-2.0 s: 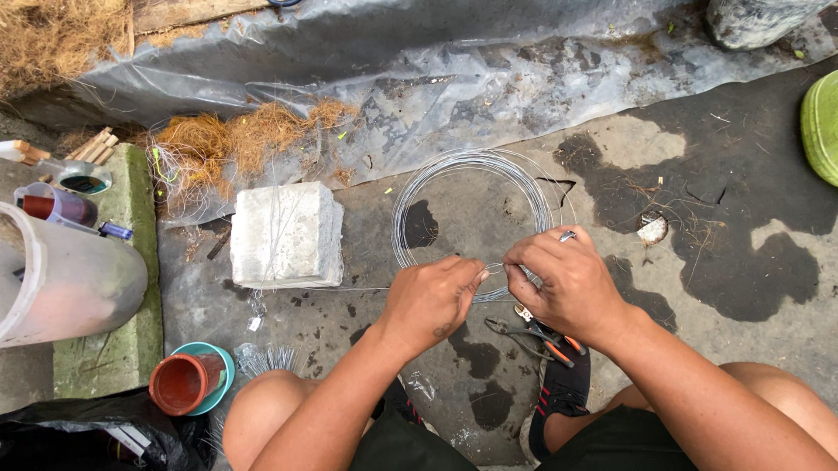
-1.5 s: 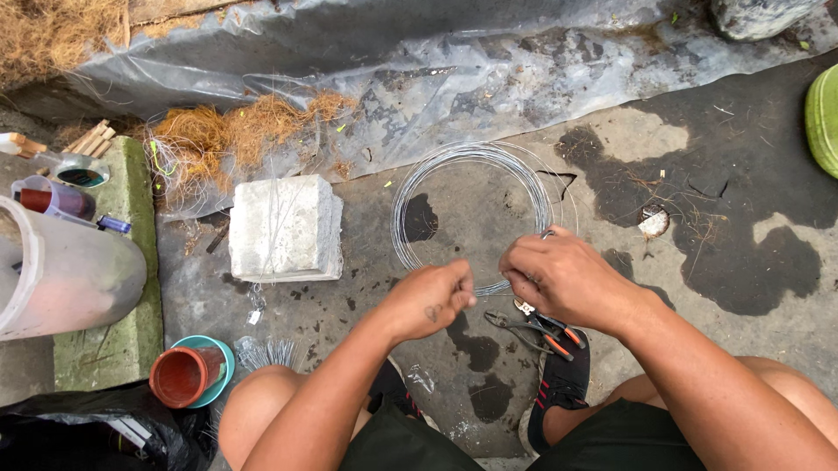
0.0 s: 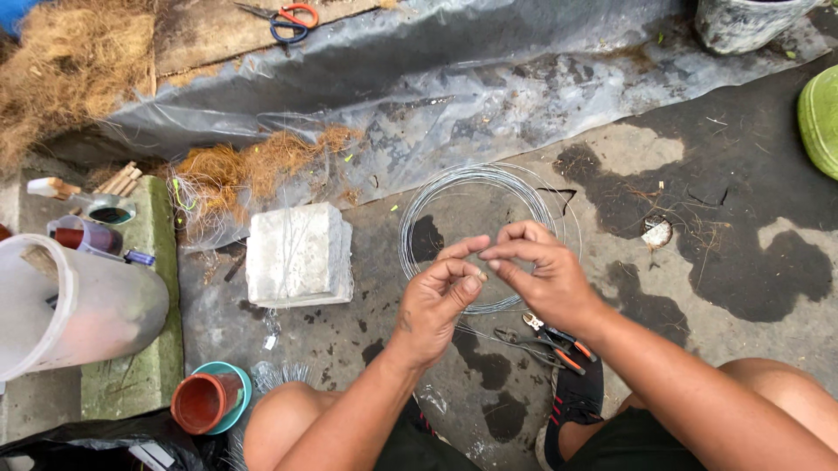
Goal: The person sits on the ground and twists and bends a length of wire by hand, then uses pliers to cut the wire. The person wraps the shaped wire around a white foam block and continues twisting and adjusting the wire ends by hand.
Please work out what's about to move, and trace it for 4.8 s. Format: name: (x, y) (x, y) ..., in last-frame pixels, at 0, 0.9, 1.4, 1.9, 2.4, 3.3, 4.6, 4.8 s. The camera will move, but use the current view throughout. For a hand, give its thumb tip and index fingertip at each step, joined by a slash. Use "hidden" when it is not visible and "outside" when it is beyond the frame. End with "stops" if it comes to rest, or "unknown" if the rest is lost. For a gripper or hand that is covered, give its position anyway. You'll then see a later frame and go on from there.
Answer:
length of thin silver wire: (481, 258) (486, 263) (538, 234) (519, 253) (505, 255) (478, 263) (461, 259) (469, 261)
left hand: (477, 281)/(481, 281) (461, 275)/(463, 267) (504, 259)/(478, 235) (505, 267)/(496, 234) (501, 270)/(495, 246) (450, 265)/(448, 275) (430, 250)/(458, 225) (416, 258)/(461, 233)
right hand: (493, 265)/(484, 254) (495, 284)/(492, 258) (554, 208)/(550, 210) (548, 230)/(543, 233) (523, 258)/(512, 228) (514, 269)/(502, 255) (489, 303)/(479, 281) (490, 292)/(479, 267)

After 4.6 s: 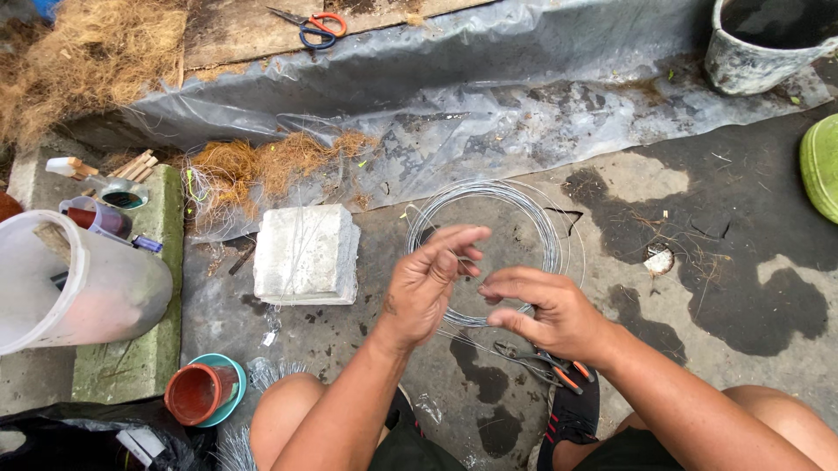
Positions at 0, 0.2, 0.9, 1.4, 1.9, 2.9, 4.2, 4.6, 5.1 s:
length of thin silver wire: (471, 268) (480, 271) (499, 255) (518, 290) (508, 297) (503, 283) (484, 285) (487, 283) (502, 292)
left hand: (444, 257)/(472, 235) (431, 263)/(476, 242) (478, 252)/(493, 226) (506, 304)/(519, 293) (494, 303)/(497, 296) (496, 298)/(487, 295) (486, 280)/(485, 274) (485, 286)/(484, 286) (493, 300)/(487, 296)
right hand: (495, 315)/(487, 292) (497, 304)/(488, 278) (534, 270)/(525, 253) (533, 271)/(529, 264) (522, 289)/(514, 284) (521, 271)/(509, 269) (484, 308)/(476, 309) (499, 295)/(488, 290) (512, 285)/(511, 292)

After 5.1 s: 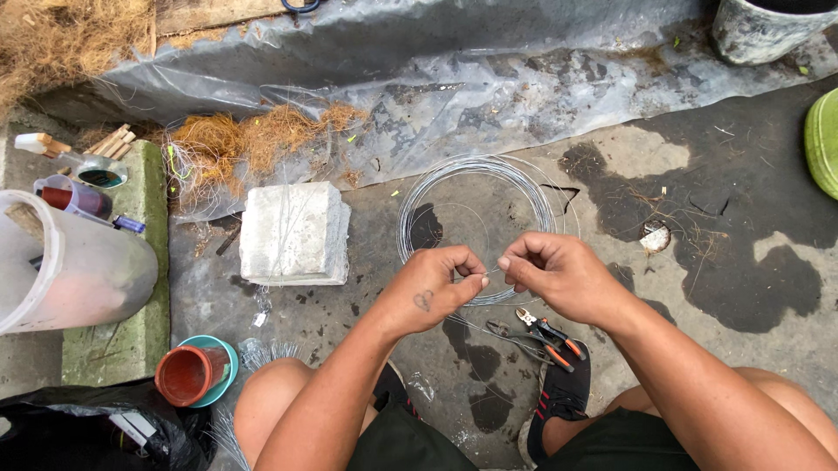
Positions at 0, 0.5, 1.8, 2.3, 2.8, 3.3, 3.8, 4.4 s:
length of thin silver wire: (494, 272) (494, 276) (508, 289) (512, 319) (517, 279) (491, 258) (486, 259) (465, 266)
left hand: (485, 281)/(479, 277) (484, 284)/(476, 281) (500, 295)/(497, 296) (508, 324)/(507, 328) (511, 293)/(507, 291) (490, 244)/(488, 251) (485, 247)/(489, 251) (456, 234)/(458, 243)
right hand: (505, 265)/(504, 272) (501, 269)/(507, 282) (518, 278)/(517, 289) (523, 325)/(514, 315) (521, 276)/(523, 290) (496, 278)/(498, 258) (491, 264)/(482, 265) (475, 275)/(467, 273)

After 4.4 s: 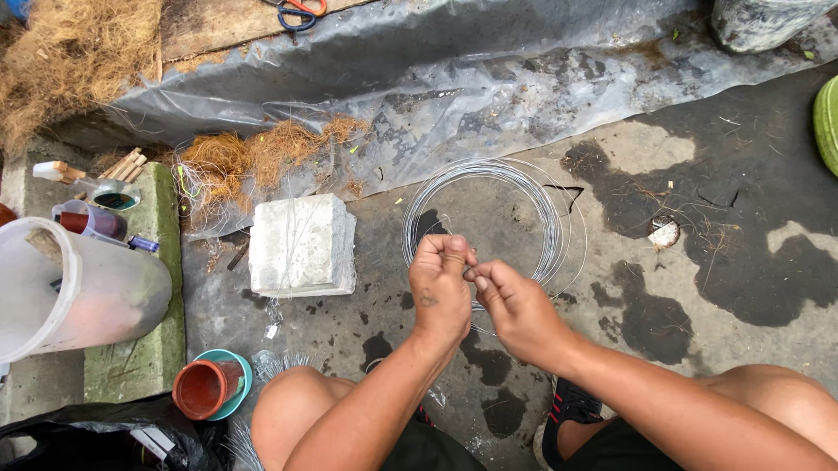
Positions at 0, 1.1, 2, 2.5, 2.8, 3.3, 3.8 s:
length of thin silver wire: (470, 271) (444, 270) (407, 249) (421, 236) (443, 256) (458, 283) (460, 283)
left hand: (460, 240)/(461, 248) (397, 206)/(401, 208) (301, 205)/(307, 205) (306, 211)/(310, 205) (426, 261)/(424, 235) (418, 294)/(429, 286) (441, 297)/(444, 294)
right hand: (480, 280)/(472, 278) (476, 297)/(468, 308) (496, 276)/(492, 279) (515, 251)/(514, 249) (528, 259)/(525, 259) (567, 251)/(579, 259) (550, 268)/(548, 268)

